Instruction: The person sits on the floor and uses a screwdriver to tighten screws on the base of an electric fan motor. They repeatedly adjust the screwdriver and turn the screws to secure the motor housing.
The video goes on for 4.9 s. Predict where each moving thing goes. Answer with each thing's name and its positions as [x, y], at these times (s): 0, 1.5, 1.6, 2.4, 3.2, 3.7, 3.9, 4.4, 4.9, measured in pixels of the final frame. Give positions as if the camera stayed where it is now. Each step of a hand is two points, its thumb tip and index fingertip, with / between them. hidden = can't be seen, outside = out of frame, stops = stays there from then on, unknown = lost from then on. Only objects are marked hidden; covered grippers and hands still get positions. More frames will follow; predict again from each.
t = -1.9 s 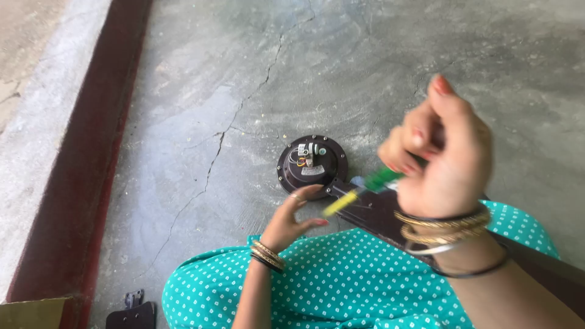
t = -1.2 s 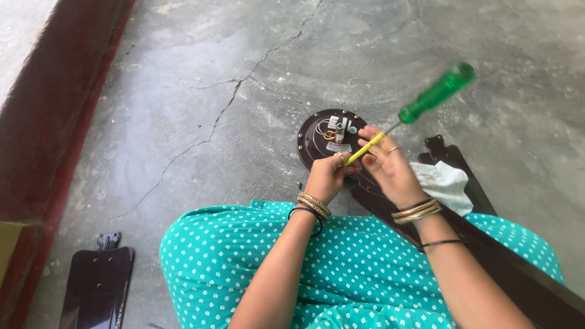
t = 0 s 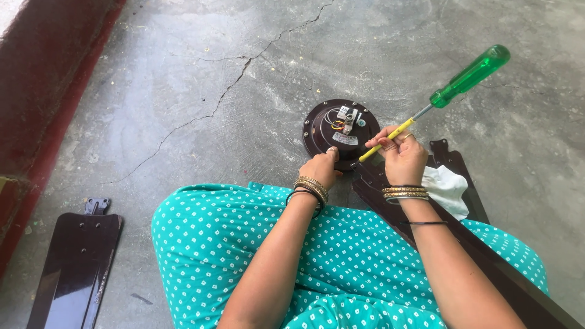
screwdriver with green handle and yellow shaft: [426, 110] [433, 107] [439, 107] [393, 103] [410, 108] [417, 94] [412, 100] [408, 90] [407, 98]
left hand: [338, 172]/[334, 157] [338, 167]/[335, 151] [339, 172]/[335, 148] [338, 170]/[337, 148] [340, 174]/[336, 151] [341, 169]/[339, 148] [341, 168]/[339, 146] [426, 91]/[422, 82] [404, 52]/[410, 114]
right hand: [380, 136]/[379, 136] [383, 134]/[380, 135] [383, 133]/[381, 134] [368, 136]/[362, 136] [371, 141]/[373, 138] [379, 133]/[377, 128] [377, 135]/[373, 132] [368, 144]/[369, 139] [364, 152]/[364, 148]

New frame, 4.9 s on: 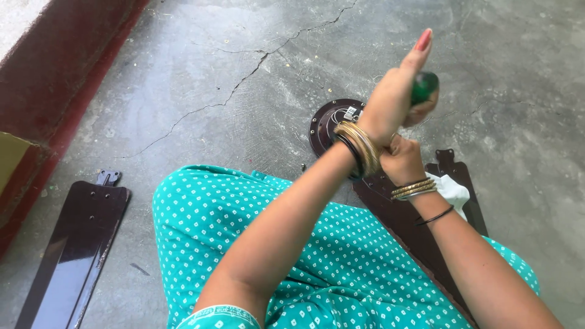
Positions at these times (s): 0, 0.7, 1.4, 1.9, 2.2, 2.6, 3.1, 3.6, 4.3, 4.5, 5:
screwdriver with green handle and yellow shaft: [419, 93] [415, 116] [408, 121] [403, 125] [409, 121] [436, 101] [472, 74] [414, 66] [408, 63] stops
left hand: [415, 42]/[417, 106] [468, 60]/[426, 94] [494, 12]/[462, 76] [485, 53]/[503, 73] [486, 45]/[517, 54] [501, 63]/[503, 96] [513, 81]/[484, 64] [476, 61]/[450, 56] [467, 59]/[439, 60] stops
right hand: [373, 146]/[373, 142] [396, 132]/[386, 125] [381, 129]/[380, 126] [415, 123]/[396, 112] [406, 121]/[404, 108] [426, 118]/[426, 119] [421, 116]/[425, 118] [371, 145]/[374, 145] [373, 152]/[372, 147] stops

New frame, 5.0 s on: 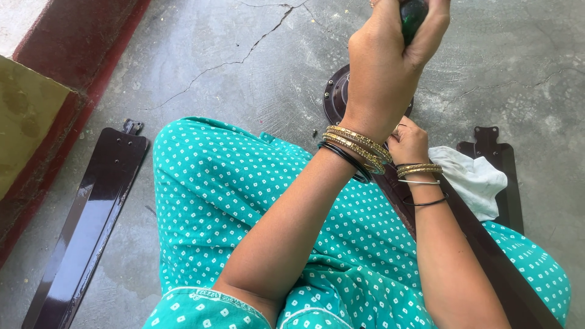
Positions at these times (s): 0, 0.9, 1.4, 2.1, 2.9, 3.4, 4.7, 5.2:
screwdriver with green handle and yellow shaft: [411, 22] [415, 20] [439, 35] [462, 28] [475, 68] [355, 83] [520, 94] [496, 83]
left hand: [445, 9]/[425, 9] [446, 0]/[434, 14] [470, 25]/[479, 31] [500, 1]/[480, 11] [512, 64]/[482, 81] [381, 77]/[371, 52] [350, 123]/[361, 131] [350, 128]/[367, 132]
right hand: [385, 133]/[385, 129] [378, 135]/[381, 128] [447, 68]/[419, 54] [436, 39]/[416, 33] [449, 68]/[429, 66] [400, 136]/[394, 132] [410, 117]/[407, 122] [402, 109]/[398, 113]

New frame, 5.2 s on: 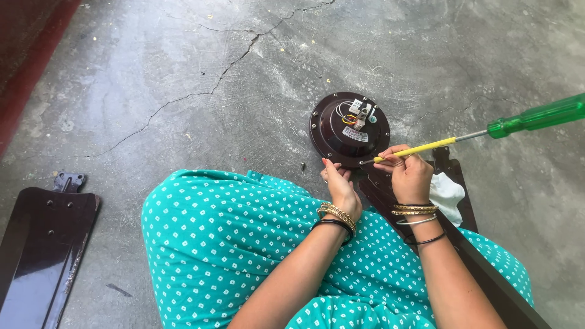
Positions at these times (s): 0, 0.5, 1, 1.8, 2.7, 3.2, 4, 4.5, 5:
screwdriver with green handle and yellow shaft: [475, 134] [454, 118] [454, 106] [471, 133] [477, 150] [479, 160] [484, 101] [494, 116] [507, 137]
left hand: [325, 163]/[338, 164] [340, 158]/[337, 167] [542, 112]/[489, 94] [542, 163]/[481, 152] [556, 43]/[506, 113] outside/[516, 174] outside/[532, 142] [520, 88]/[501, 133] [512, 102]/[504, 142]
right hand: [389, 151]/[385, 154] [380, 151]/[378, 154] [363, 164]/[364, 164] [368, 173]/[370, 174] [359, 164]/[362, 157] [365, 164]/[364, 152] [366, 168]/[368, 157] [368, 176]/[370, 163] [371, 174]/[369, 161]

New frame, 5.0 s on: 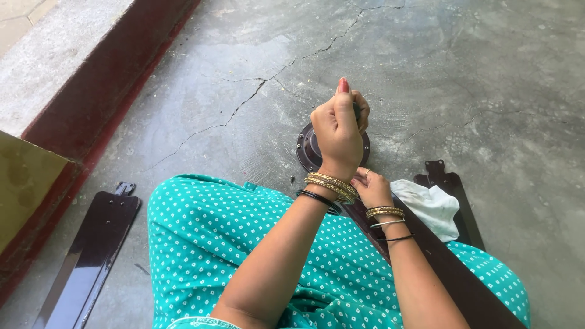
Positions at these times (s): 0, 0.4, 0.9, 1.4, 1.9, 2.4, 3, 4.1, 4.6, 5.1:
screwdriver with green handle and yellow shaft: [356, 113] [354, 112] [350, 113] [345, 110] [341, 106] [348, 111] [354, 117] hidden hidden [375, 101]
left hand: [342, 87]/[363, 118] [338, 84]/[361, 120] [333, 86]/[357, 119] [327, 85]/[352, 118] [324, 82]/[351, 116] [332, 82]/[351, 113] [360, 87]/[359, 126] [344, 82]/[354, 109] [380, 84]/[383, 114] [376, 77]/[380, 108]
right hand: [352, 180]/[351, 169] [353, 180]/[353, 170] [353, 180]/[352, 170] [354, 180]/[352, 171] [354, 182]/[353, 170] [355, 179]/[352, 170] [394, 113]/[374, 108] [337, 114]/[338, 130] [367, 111]/[357, 115] [408, 97]/[396, 92]

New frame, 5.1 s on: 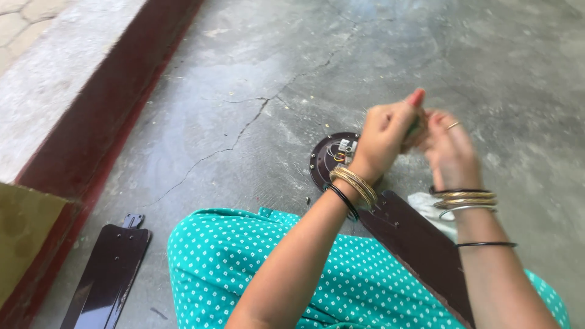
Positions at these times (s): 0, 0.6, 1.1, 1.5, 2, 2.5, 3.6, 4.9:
screwdriver with green handle and yellow shaft: [411, 128] [406, 138] [401, 146] [397, 152] [396, 150] [402, 145] [366, 147] [396, 146]
left hand: [412, 103]/[415, 135] [386, 90]/[421, 126] [392, 139]/[406, 142] [394, 152]/[404, 148] [395, 146]/[409, 122] [395, 94]/[419, 85] [348, 129]/[379, 145] [372, 106]/[408, 100]
right hand: [437, 116]/[422, 110] [390, 74]/[372, 66] [396, 96]/[373, 113] [402, 109]/[389, 124] [418, 106]/[401, 120] [450, 96]/[428, 100] [368, 116]/[356, 128] [474, 89]/[435, 136]

